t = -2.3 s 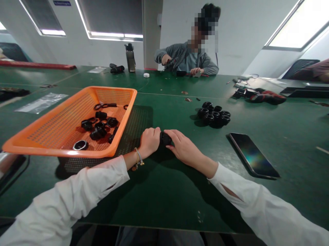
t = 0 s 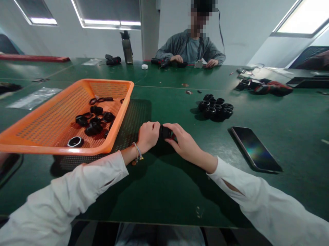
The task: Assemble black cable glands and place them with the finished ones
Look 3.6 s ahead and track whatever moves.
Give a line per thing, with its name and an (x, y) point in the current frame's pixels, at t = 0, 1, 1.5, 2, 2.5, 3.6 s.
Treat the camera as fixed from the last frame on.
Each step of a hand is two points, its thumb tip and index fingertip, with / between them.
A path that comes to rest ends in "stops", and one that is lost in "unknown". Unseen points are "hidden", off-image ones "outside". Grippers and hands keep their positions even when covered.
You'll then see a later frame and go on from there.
left hand: (155, 123)/(158, 132) (155, 127)/(157, 131) (156, 123)/(159, 133) (156, 126)/(158, 131) (162, 125)/(161, 134) (162, 125)/(160, 133)
right hand: (167, 138)/(161, 128) (166, 138)/(161, 128) (166, 134)/(162, 129) (166, 137)/(161, 126) (167, 128)/(167, 136) (166, 127)/(168, 138)

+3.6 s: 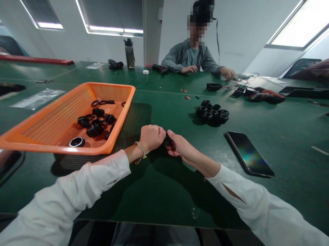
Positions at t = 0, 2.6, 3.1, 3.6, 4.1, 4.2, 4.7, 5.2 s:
black cable gland: (168, 139) (198, 121) (198, 121) (199, 120) (203, 117) stops
black cable gland cap nut: hidden hidden hidden (110, 91) (170, 139) (171, 137) stops
black threaded cable gland body: hidden hidden hidden (104, 93) (165, 146) (162, 144) (159, 142) (153, 134)
left hand: (161, 128)/(159, 136) (110, 135)/(108, 138) unknown
right hand: (165, 130)/(166, 141) (195, 124)/(195, 118) (195, 124)/(194, 119) (194, 123)/(192, 117) (164, 144)/(162, 134) (167, 142)/(163, 130) stops

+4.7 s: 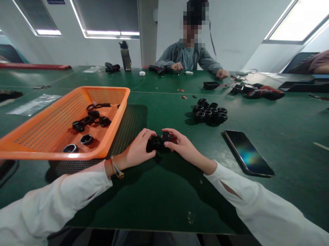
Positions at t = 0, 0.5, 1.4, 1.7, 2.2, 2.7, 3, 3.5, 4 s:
black threaded cable gland body: (155, 143) (149, 136) (158, 142) stops
left hand: (153, 149)/(157, 138) (151, 140)/(153, 132) (158, 149)/(157, 136) stops
right hand: (165, 145)/(161, 132) (164, 144)/(160, 132) (165, 148)/(161, 132) (164, 150)/(162, 139) (165, 148)/(162, 136) (166, 149)/(161, 136) (166, 149)/(160, 135) (168, 148)/(163, 136) (167, 147)/(163, 136)

